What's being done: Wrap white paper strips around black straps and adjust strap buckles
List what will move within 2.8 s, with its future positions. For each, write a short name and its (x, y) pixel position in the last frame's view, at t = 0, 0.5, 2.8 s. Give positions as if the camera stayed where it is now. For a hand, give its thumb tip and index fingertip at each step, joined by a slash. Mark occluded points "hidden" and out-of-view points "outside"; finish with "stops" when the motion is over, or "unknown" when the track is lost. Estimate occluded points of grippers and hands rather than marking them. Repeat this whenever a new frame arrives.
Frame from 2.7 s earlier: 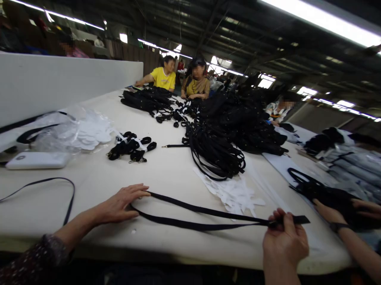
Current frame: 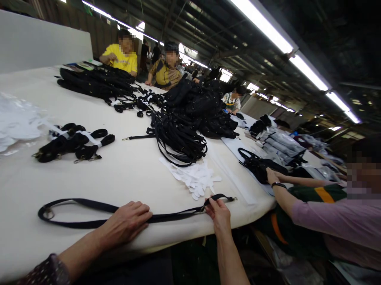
black strap with metal clips: (138, 217) (132, 214) (144, 199)
left hand: (147, 223)/(151, 219) (139, 215)/(148, 215) unknown
right hand: (209, 197)/(211, 196) (218, 195)/(220, 193) (118, 205)/(118, 205)

